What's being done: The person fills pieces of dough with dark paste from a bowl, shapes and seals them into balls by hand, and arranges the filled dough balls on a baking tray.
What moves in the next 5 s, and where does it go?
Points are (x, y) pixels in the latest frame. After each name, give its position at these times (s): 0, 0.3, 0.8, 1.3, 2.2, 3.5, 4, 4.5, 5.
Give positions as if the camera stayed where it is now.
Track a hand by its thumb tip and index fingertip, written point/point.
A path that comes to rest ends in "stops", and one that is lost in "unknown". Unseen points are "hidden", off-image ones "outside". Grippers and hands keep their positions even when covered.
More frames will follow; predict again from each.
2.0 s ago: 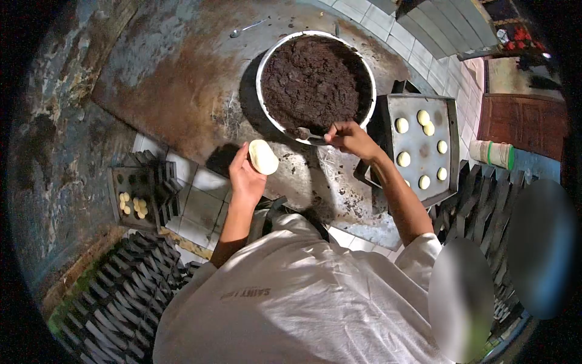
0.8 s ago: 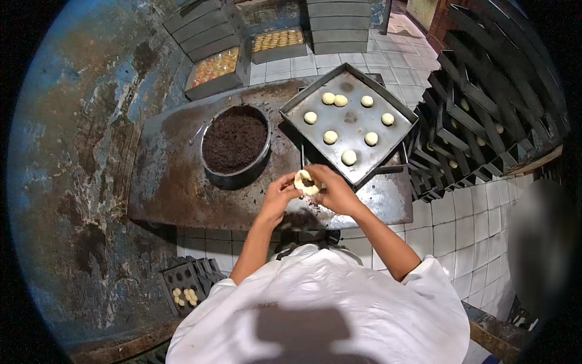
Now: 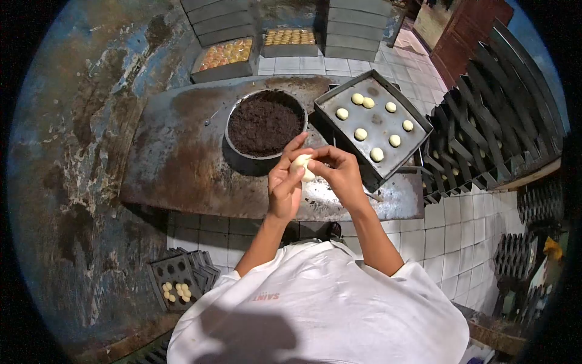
pale dough piece: (303, 167) (286, 161) (289, 161) (290, 173) (316, 160) hidden (378, 119) stops
pale dough piece: (368, 103) (368, 103) (368, 103) (368, 103) (368, 103) (368, 103) (370, 108) (365, 145) (320, 164)
left hand: (301, 169)/(309, 152) (271, 158)/(280, 150) (267, 162)/(274, 149) (259, 169)/(273, 158) (311, 138)/(321, 145) (281, 211)/(282, 210) (314, 154)/(313, 153) (366, 138)/(366, 138) (314, 159)/(319, 155)
right hand: (310, 164)/(309, 158) (285, 176)/(286, 160) (281, 175)/(281, 154) (274, 174)/(277, 171) (326, 156)/(327, 147) (369, 112)/(376, 102) (376, 109)/(375, 107) (373, 131)/(371, 139) (371, 191)/(371, 189)

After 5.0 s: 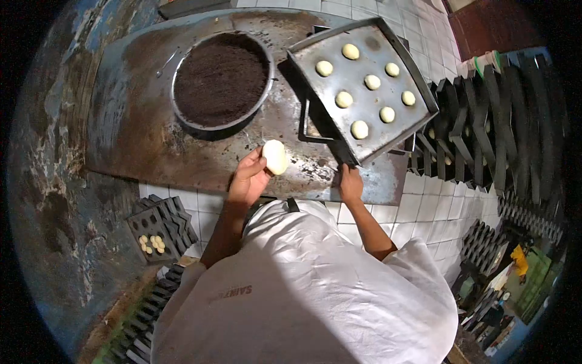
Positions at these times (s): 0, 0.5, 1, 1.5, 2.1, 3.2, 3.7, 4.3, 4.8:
pale dough piece: (275, 157) (184, 164) (178, 160) (261, 154) (313, 183) (225, 179) (207, 186) (220, 196) (202, 201)
metal spoon: hidden hidden (221, 125) (300, 175) (336, 177) (343, 178) stops
left hand: (264, 156)/(274, 144) (170, 165)/(181, 156) (163, 158)/(173, 149) (240, 140)/(257, 135) (284, 167)/(312, 162) (206, 174)/(216, 160) (198, 176)/(204, 160) (210, 183)/(225, 172) (189, 190)/(202, 192)
right hand: (344, 173)/(345, 168) (235, 121)/(229, 111) (222, 126)/(224, 125) (301, 181)/(306, 181) (345, 182)/(345, 179) (238, 198)/(233, 178) (212, 199)/(215, 185) (222, 202)/(227, 189) (208, 195)/(213, 191)

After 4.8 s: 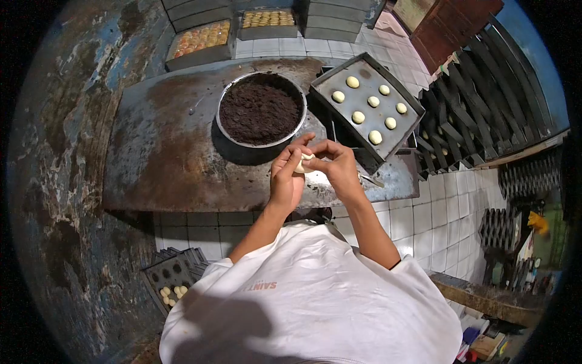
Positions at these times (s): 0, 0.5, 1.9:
pale dough piece: (304, 163) (321, 149) (364, 71)
left hand: (296, 150)/(308, 150) (313, 142)/(321, 139) (315, 151)/(312, 153)
right hand: (306, 160)/(309, 157) (329, 151)/(332, 141) (363, 77)/(365, 66)

